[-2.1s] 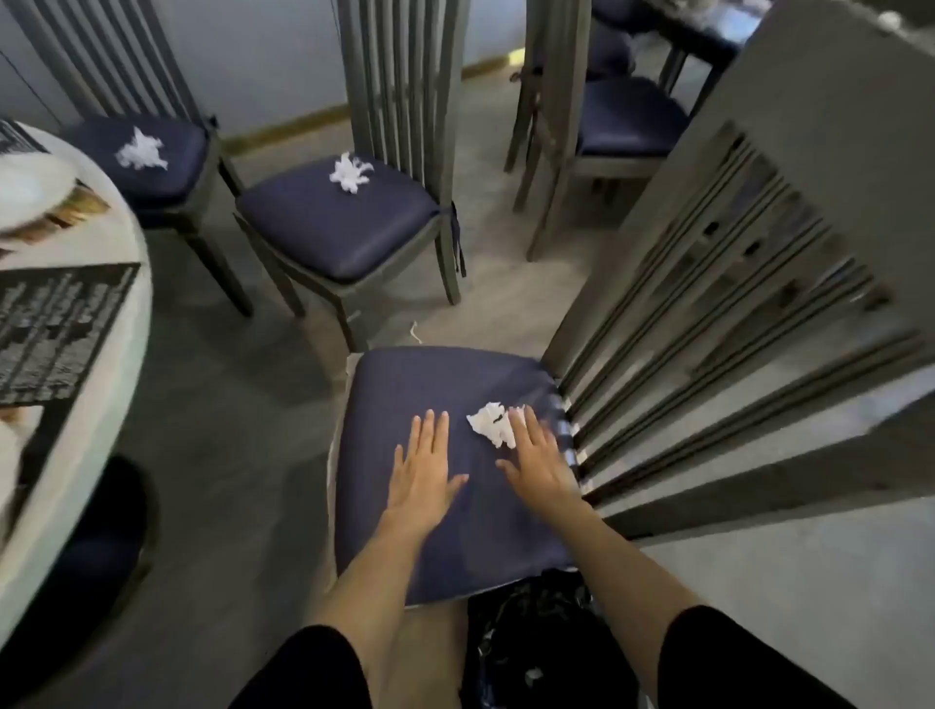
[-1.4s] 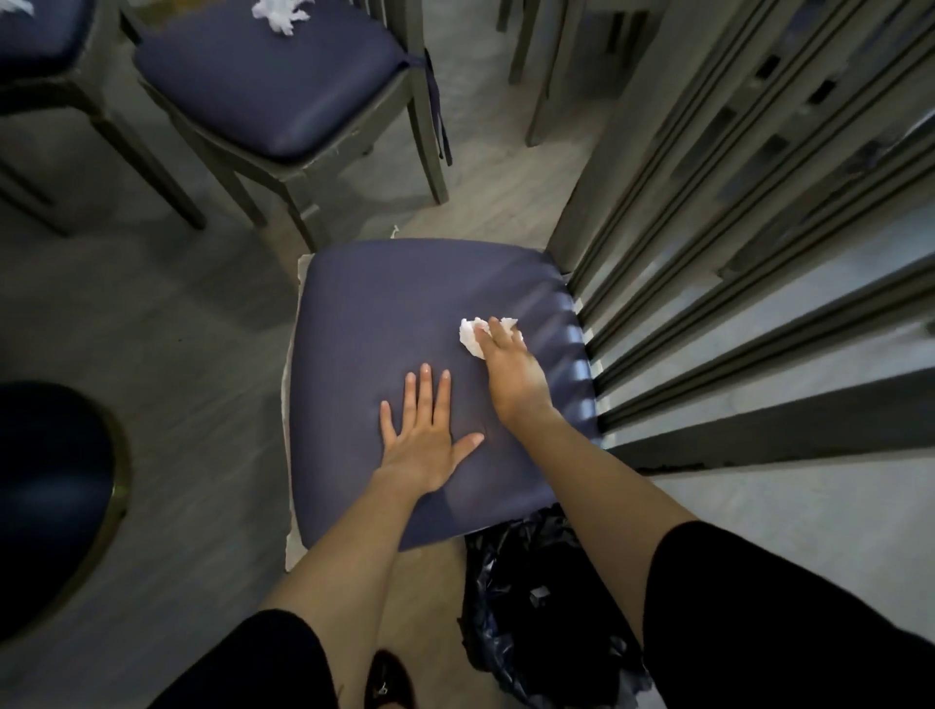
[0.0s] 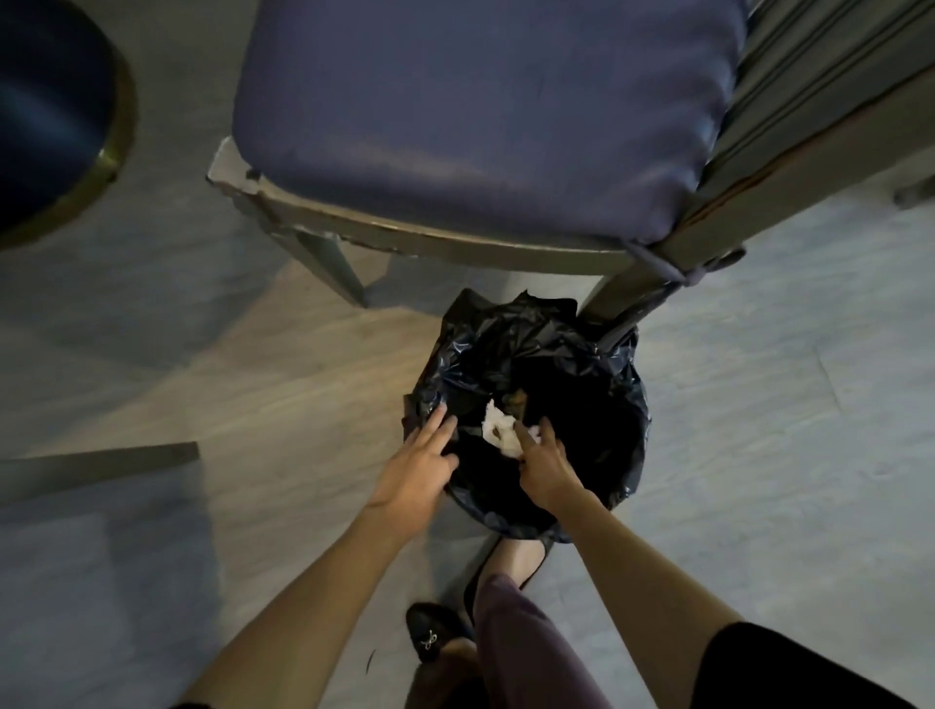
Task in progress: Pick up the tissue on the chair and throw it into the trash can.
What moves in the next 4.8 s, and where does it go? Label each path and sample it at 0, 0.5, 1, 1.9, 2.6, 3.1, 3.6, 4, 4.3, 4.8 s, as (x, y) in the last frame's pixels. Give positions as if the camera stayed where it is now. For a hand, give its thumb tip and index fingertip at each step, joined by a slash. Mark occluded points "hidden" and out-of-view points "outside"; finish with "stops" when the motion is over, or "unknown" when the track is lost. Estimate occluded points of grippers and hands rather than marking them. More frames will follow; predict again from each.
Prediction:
crumpled white tissue: (503, 430) (447, 468) hidden hidden hidden hidden hidden hidden hidden hidden
crumpled white tissue: hidden hidden outside outside outside outside outside outside (402, 542) (529, 465)
left hand: (448, 473)/(463, 453) (188, 584)/(118, 474) outside outside outside outside outside outside (303, 565)/(285, 487) (467, 503)/(479, 476)
right hand: (532, 468)/(521, 419) (339, 506)/(332, 457) outside outside outside outside outside outside (439, 527)/(430, 516) (543, 472)/(555, 446)

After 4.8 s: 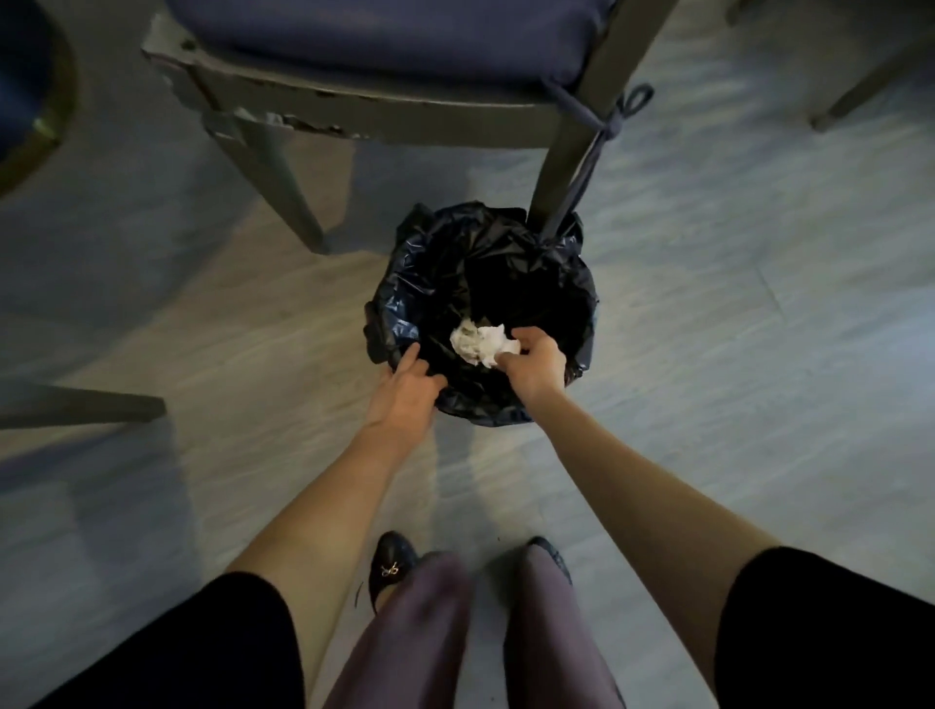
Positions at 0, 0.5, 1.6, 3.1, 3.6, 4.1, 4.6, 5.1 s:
crumpled white tissue: (488, 344) (516, 328) hidden hidden hidden hidden hidden hidden
left hand: (434, 397)/(444, 374) (494, 383)/(510, 318) outside outside outside outside outside outside
right hand: (503, 355)/(514, 334) (644, 331)/(641, 303) outside outside outside outside outside outside

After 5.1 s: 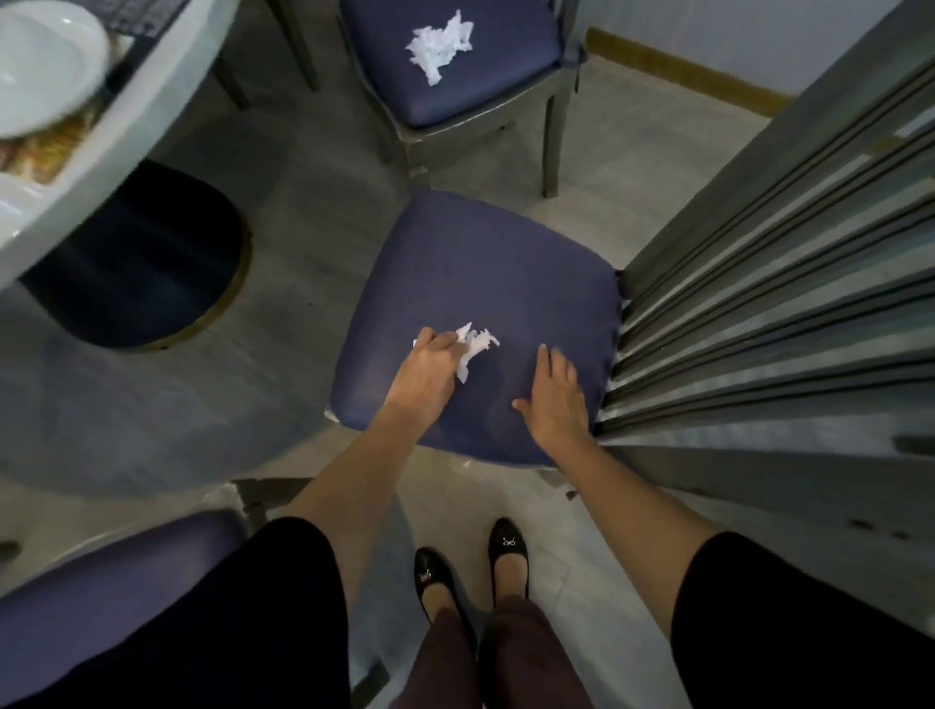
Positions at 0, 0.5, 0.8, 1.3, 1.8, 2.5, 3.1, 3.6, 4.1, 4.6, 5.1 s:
crumpled white tissue: (466, 348) (423, 484) (425, 521) (432, 485) (436, 488) outside outside outside hidden outside outside
thin white tissue scrap: (471, 466) (471, 466) (471, 466) (477, 455) (464, 504) (440, 679) outside outside outside outside outside
left hand: (436, 369)/(462, 347) (409, 516)/(431, 486) (403, 552)/(421, 539) (419, 496)/(426, 483) (422, 506)/(430, 492) outside outside outside outside outside outside
right hand: (515, 397)/(550, 343) (499, 502)/(499, 452) (480, 553)/(476, 530) (474, 478)/(461, 452) (478, 510)/(475, 498) outside/(449, 670) outside outside outside outside outside

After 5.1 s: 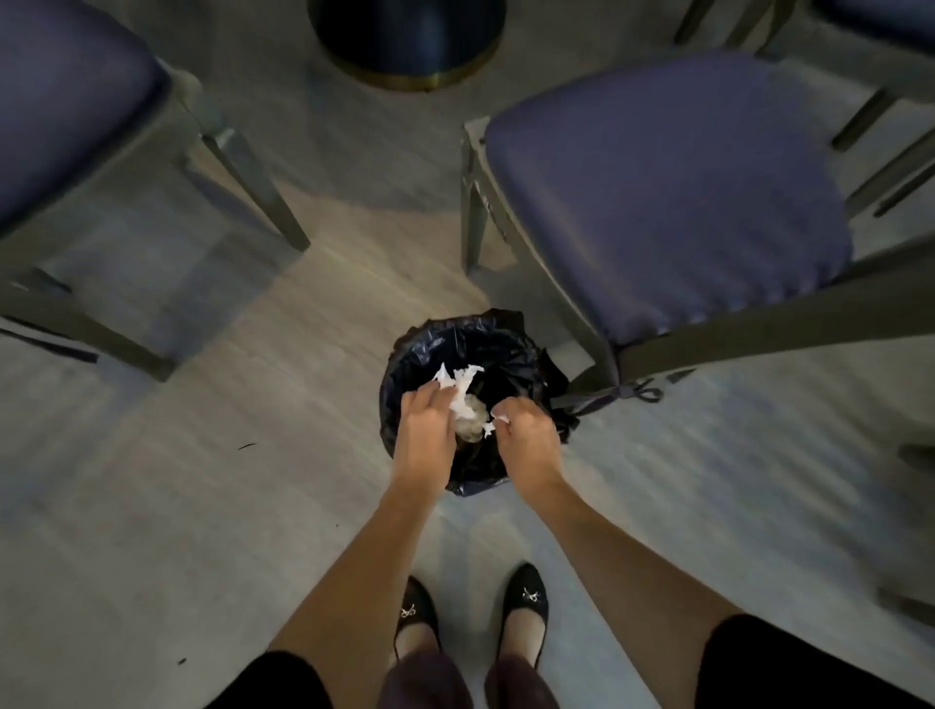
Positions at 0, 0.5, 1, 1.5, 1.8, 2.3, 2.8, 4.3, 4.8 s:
crumpled white tissue: (459, 387) (456, 411) (419, 423) hidden hidden hidden hidden hidden hidden
left hand: (444, 413)/(448, 389) (437, 438)/(455, 408) (370, 415)/(347, 349) outside outside unknown
right hand: (507, 422)/(499, 417) (511, 463)/(499, 446) (428, 398)/(450, 339) outside outside outside outside outside outside

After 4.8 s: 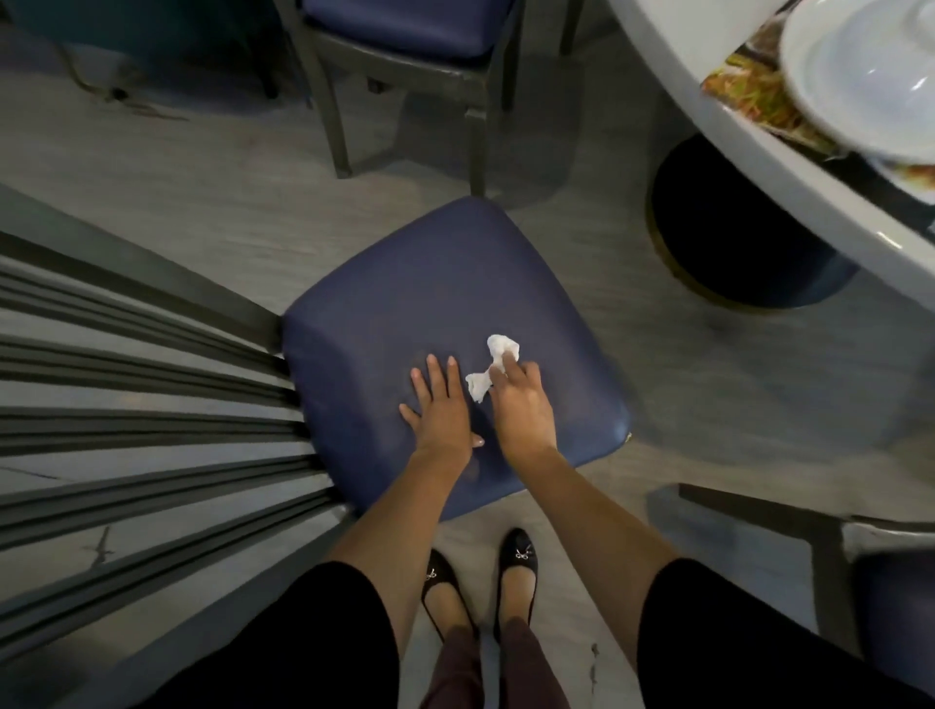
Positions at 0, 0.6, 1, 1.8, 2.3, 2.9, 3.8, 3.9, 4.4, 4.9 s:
crumpled white tissue: (492, 367) (598, 460) outside hidden hidden outside outside outside outside hidden
left hand: (479, 437)/(443, 359) (525, 460)/(511, 386) outside unknown
right hand: (495, 391)/(493, 372) (612, 486)/(614, 506) outside unknown

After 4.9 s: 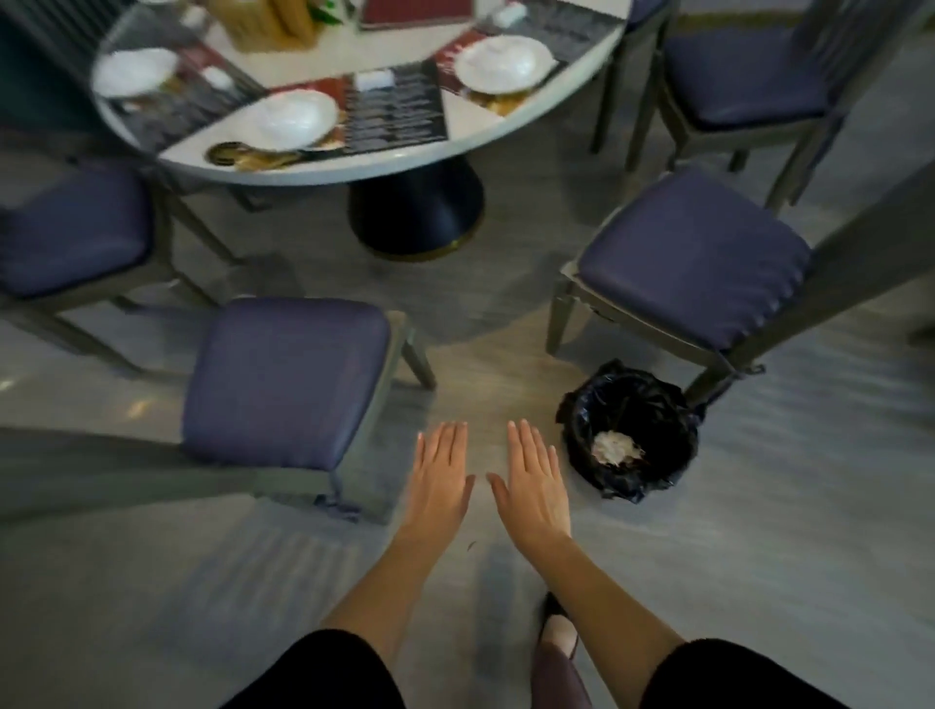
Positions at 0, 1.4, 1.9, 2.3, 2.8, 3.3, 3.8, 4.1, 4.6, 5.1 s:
left hand: (469, 494)/(459, 436) outside outside outside outside outside outside outside outside (132, 44)/(143, 30)
right hand: (494, 465)/(519, 417) outside outside outside outside outside outside outside outside (129, 49)/(150, 40)

